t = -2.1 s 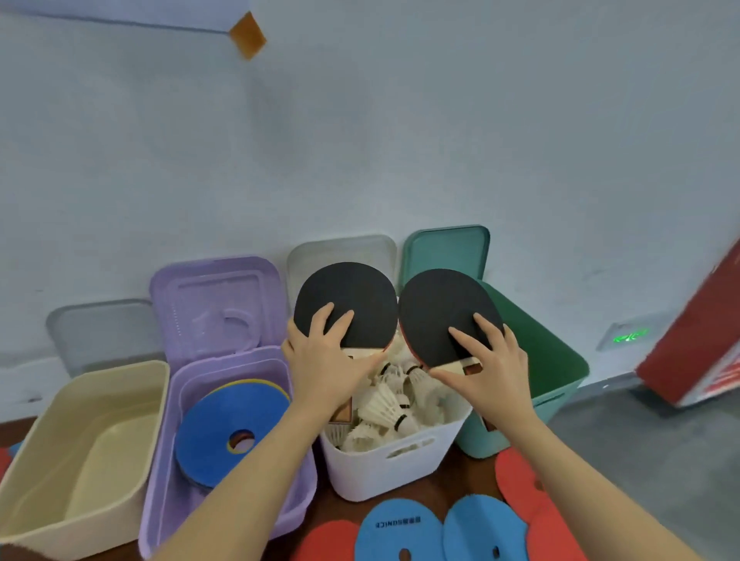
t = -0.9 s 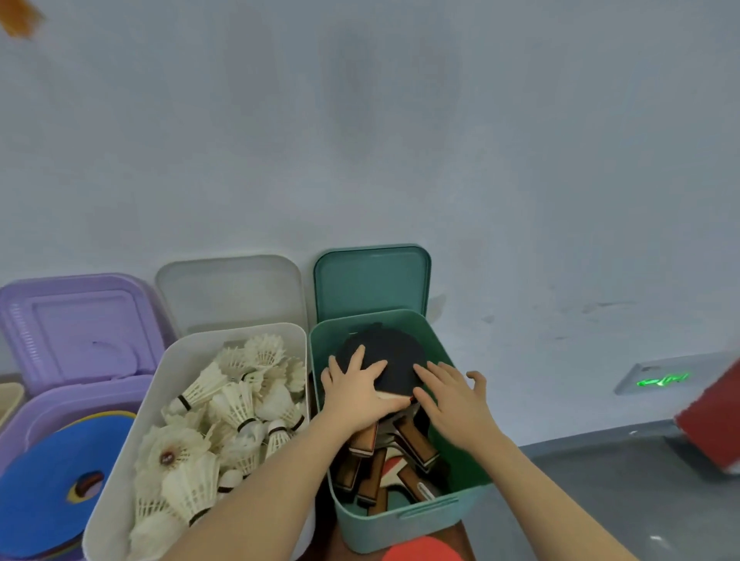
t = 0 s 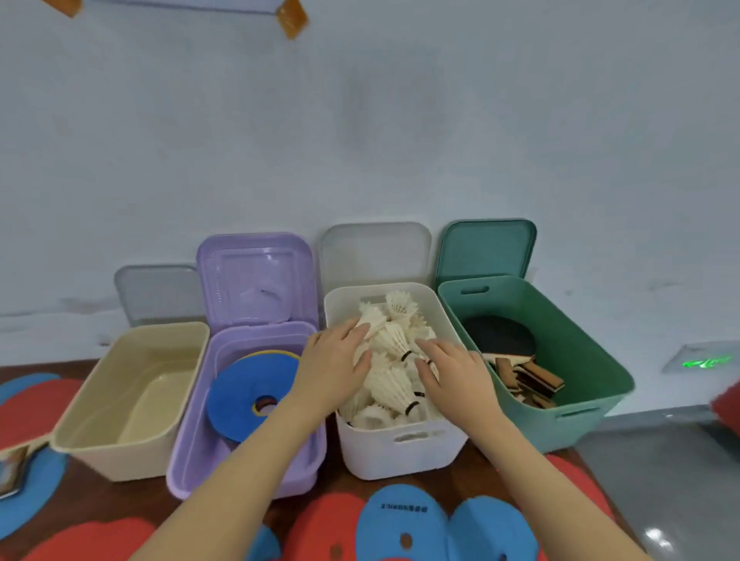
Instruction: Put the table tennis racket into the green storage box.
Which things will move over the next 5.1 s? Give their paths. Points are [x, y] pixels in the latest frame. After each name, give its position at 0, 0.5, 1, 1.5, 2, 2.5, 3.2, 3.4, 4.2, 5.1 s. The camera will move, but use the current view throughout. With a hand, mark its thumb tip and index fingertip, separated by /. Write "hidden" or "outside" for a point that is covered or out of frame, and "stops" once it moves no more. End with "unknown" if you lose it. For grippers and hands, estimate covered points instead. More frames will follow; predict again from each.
red table tennis racket: [29, 416] [29, 416] [29, 416] [29, 416] [19, 415] [7, 406] [64, 377] [155, 397] [387, 322] [501, 332]
left hand: [375, 348]/[369, 327] [204, 414]/[217, 373] [54, 444]/[67, 406] outside outside outside outside/[25, 367] [84, 435]/[111, 384] [359, 337]/[358, 307] [494, 329]/[486, 311]
right hand: [417, 358]/[414, 339] [283, 417]/[293, 395] [145, 440]/[161, 414] outside outside/[24, 403] outside outside/[47, 400] [95, 485]/[144, 422] [368, 372]/[387, 338] [515, 348]/[512, 320]

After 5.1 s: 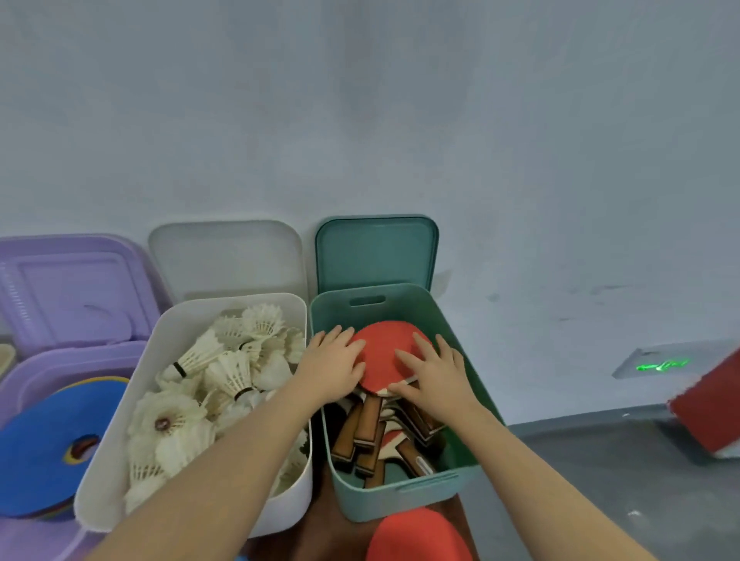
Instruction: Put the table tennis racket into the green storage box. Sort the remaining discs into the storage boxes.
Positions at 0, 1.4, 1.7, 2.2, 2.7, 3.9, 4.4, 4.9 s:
red flat disc: [419, 539] [419, 539] [419, 539] [419, 539] outside outside outside outside
left hand: [365, 358]/[365, 333] outside outside outside/[389, 547] outside/[410, 540] outside outside outside
right hand: [388, 384]/[395, 344] outside outside outside/[475, 552] outside/[488, 551] outside outside outside

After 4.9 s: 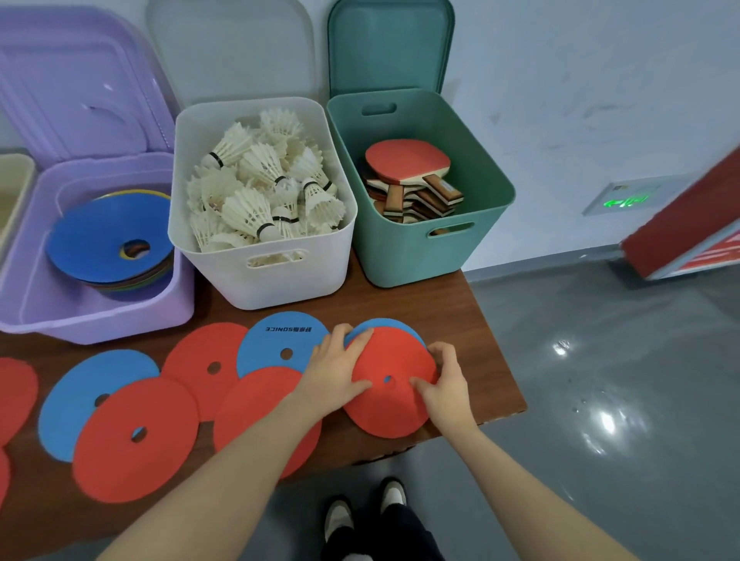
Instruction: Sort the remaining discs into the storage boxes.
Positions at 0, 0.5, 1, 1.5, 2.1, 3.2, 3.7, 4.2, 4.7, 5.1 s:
red flat disc: [388, 382] [381, 359] [245, 295] outside outside outside stops
red flat disc: [388, 379] [382, 359] [239, 295] outside outside hidden hidden hidden hidden hidden
blue flat disc: [385, 324] [368, 303] [191, 221] outside outside [14, 234] stops
red flat disc: [136, 437] [136, 437] [136, 437] [136, 437] [136, 437] [136, 437] [137, 440] [178, 421] [259, 422] [264, 427]
red flat disc: [261, 414] [261, 414] [261, 414] [261, 414] [261, 414] [261, 414] [261, 414] [261, 414] [262, 427] [264, 429]
left hand: [376, 379]/[369, 321] [359, 362]/[344, 304] [213, 295]/[174, 247] outside outside [74, 402]/[93, 367] [126, 456]/[114, 408] [159, 438]/[148, 380] [227, 439]/[223, 387] [239, 439]/[236, 384]
right hand: [412, 379]/[424, 349] [410, 348]/[413, 305] [275, 274]/[268, 221] outside outside [181, 386]/[207, 361] [169, 441]/[196, 391] [224, 419]/[236, 381] [286, 426]/[326, 401] [292, 420]/[312, 388]

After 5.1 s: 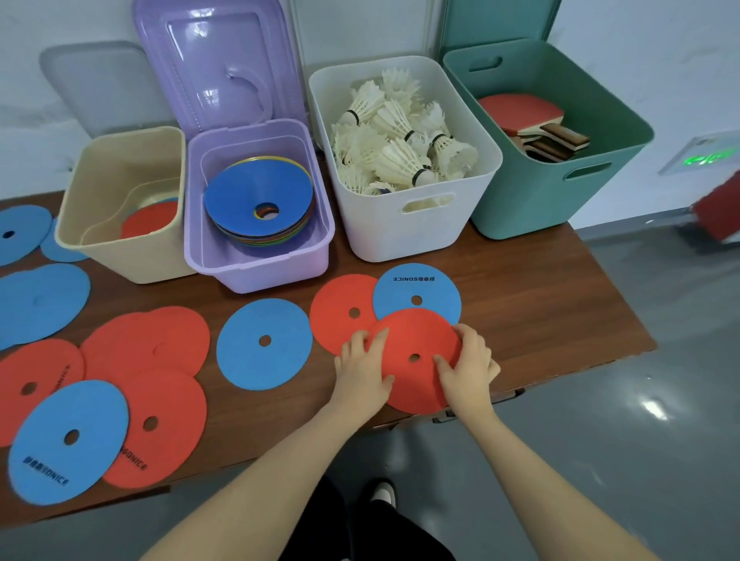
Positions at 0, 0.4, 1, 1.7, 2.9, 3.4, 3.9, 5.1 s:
red flat disc: [415, 360] [415, 314] [394, 321] [374, 351] [270, 274] [150, 189] [155, 227] [146, 221]
red flat disc: [415, 362] [415, 318] [396, 327] [378, 355] [283, 274] [178, 199] [186, 238] hidden
blue flat disc with lettering: [417, 294] [417, 294] [398, 273] [368, 299] [241, 207] [123, 123] [155, 193] [162, 202]
red flat disc: [346, 311] [346, 311] [341, 310] [357, 292] [230, 199] [106, 112] [146, 186] [161, 197]
red flat disc with lettering: [156, 426] [156, 426] [156, 426] [156, 426] [156, 426] hidden hidden [123, 447]
left hand: [393, 371]/[385, 323] [390, 325]/[378, 284] [346, 314]/[324, 289] [348, 344]/[335, 301] [228, 286]/[174, 235] [85, 173]/[31, 121] [94, 185]/[80, 150] [74, 439]/[27, 414]
right hand: [437, 355]/[452, 327] [436, 304]/[453, 276] [396, 305]/[437, 278] [373, 333]/[399, 299] [269, 250]/[269, 201] [137, 152]/[131, 111] [141, 190]/[159, 178] [135, 419]/[161, 369]

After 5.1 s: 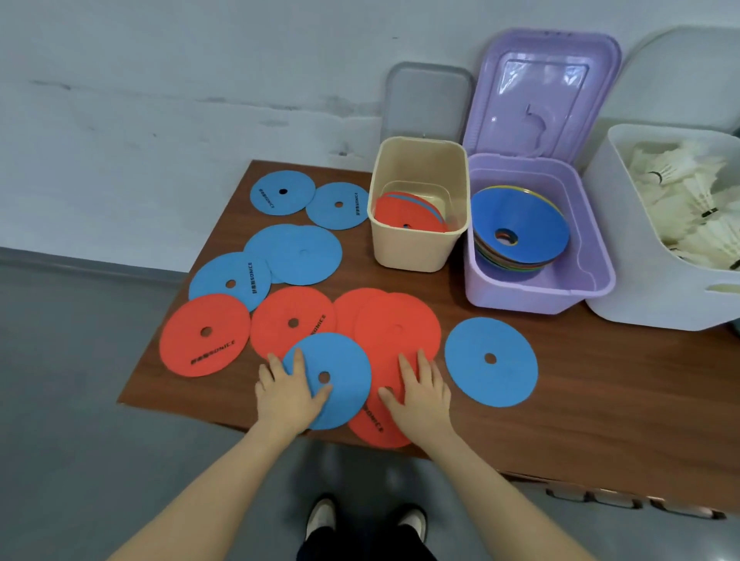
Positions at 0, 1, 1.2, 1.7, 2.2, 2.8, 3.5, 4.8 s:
blue flat disc: [490, 360] [490, 360] [490, 360] [490, 360] [490, 360] [486, 370] [416, 266] hidden
blue flat disc with lettering: [326, 379] [387, 403] [389, 404] [486, 360] [482, 371] [479, 376] [414, 273] [412, 219]
red flat disc with lettering: [382, 407] [381, 398] [384, 399] [488, 310] [494, 324] [491, 326] [417, 215] [400, 193]
left hand: [330, 381]/[296, 345] [363, 410]/[355, 360] [361, 409]/[362, 357] [457, 362]/[461, 313] [472, 373]/[467, 328] [469, 371]/[456, 321] [400, 276]/[375, 223] [381, 234]/[380, 207]
right hand: [382, 385]/[402, 349] [386, 400]/[424, 371] [404, 401]/[425, 372] [511, 366]/[534, 342] [506, 377]/[534, 353] [515, 378]/[531, 344] [447, 271]/[460, 230] [446, 242]/[444, 229]

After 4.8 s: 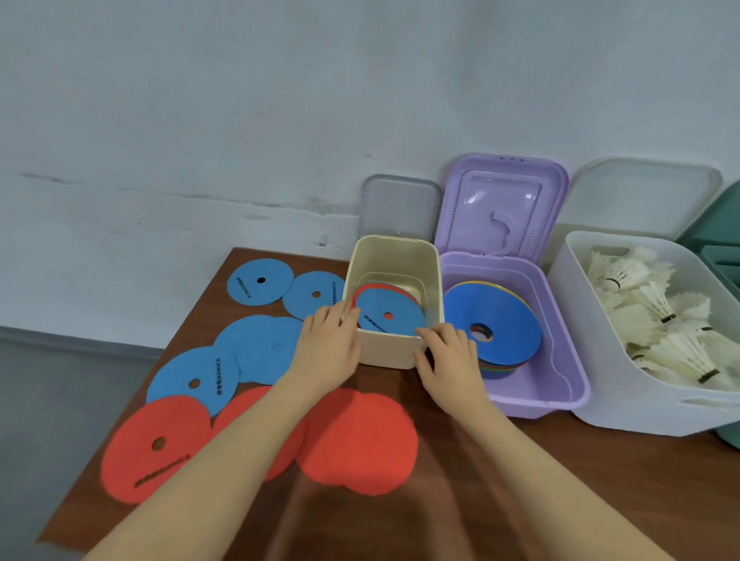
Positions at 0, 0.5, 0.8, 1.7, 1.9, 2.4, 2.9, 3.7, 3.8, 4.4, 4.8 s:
red flat disc: [372, 443] [369, 444] [368, 443] [336, 448] [351, 458] [349, 439] [271, 444] [287, 460] [285, 461] [279, 458] [300, 348]
red flat disc: [317, 440] [328, 428] [319, 431] [333, 448] [347, 457] [345, 439] [266, 445] [283, 460] [282, 461] [276, 458] [297, 348]
red flat disc with lettering: [257, 428] [257, 428] [257, 428] [257, 428] [257, 428] [257, 428] [257, 428] [283, 462] [281, 464] [276, 461] [300, 351]
left hand: [354, 342]/[353, 314] [326, 433]/[319, 397] [318, 449]/[309, 400] [318, 453]/[324, 400] [328, 459]/[336, 398] [331, 423]/[322, 375] [244, 448]/[230, 402] [268, 472]/[271, 416] [266, 473]/[268, 413] [268, 464]/[270, 397] [294, 350]/[285, 296]
right hand: [420, 352]/[418, 336] [396, 430]/[406, 403] [370, 442]/[405, 414] [352, 453]/[376, 418] [379, 463]/[390, 426] [379, 430]/[388, 395] [286, 448]/[314, 406] [303, 471]/[331, 431] [301, 470]/[328, 431] [304, 458]/[316, 410] [327, 346]/[340, 306]

